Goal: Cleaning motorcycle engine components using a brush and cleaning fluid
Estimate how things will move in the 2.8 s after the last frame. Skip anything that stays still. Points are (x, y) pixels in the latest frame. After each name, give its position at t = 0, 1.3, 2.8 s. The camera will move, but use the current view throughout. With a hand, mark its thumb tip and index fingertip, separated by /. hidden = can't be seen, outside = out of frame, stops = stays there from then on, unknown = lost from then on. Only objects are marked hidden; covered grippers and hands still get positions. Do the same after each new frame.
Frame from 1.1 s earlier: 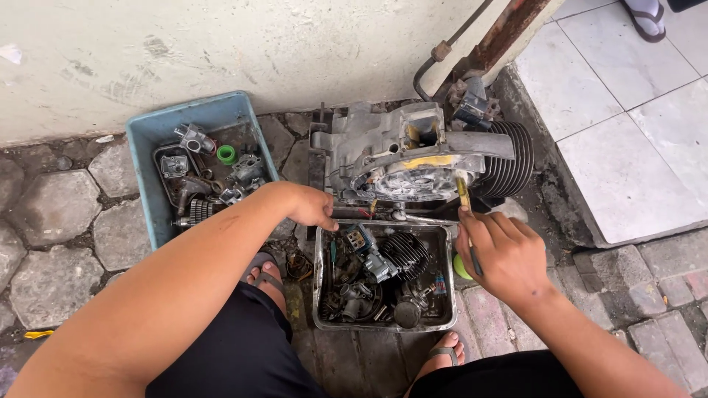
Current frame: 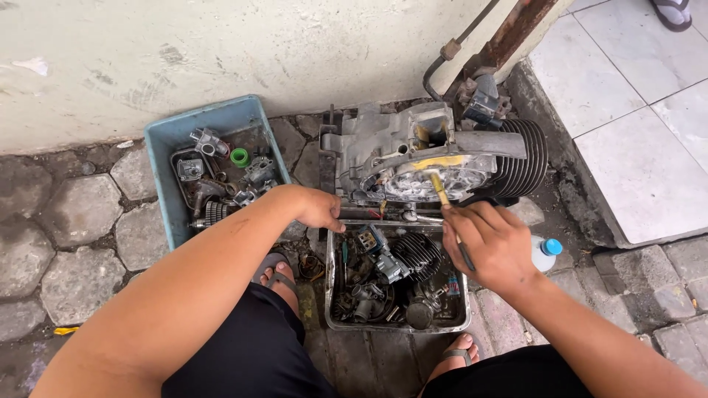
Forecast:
yellow paintbrush with dark handle end: (448, 209) (416, 214) (397, 225)
left hand: (345, 234)/(333, 218) (339, 234)/(327, 215) (322, 240)/(313, 223)
right hand: (444, 230)/(446, 218) (414, 235)/(408, 221) (407, 248)/(397, 241)

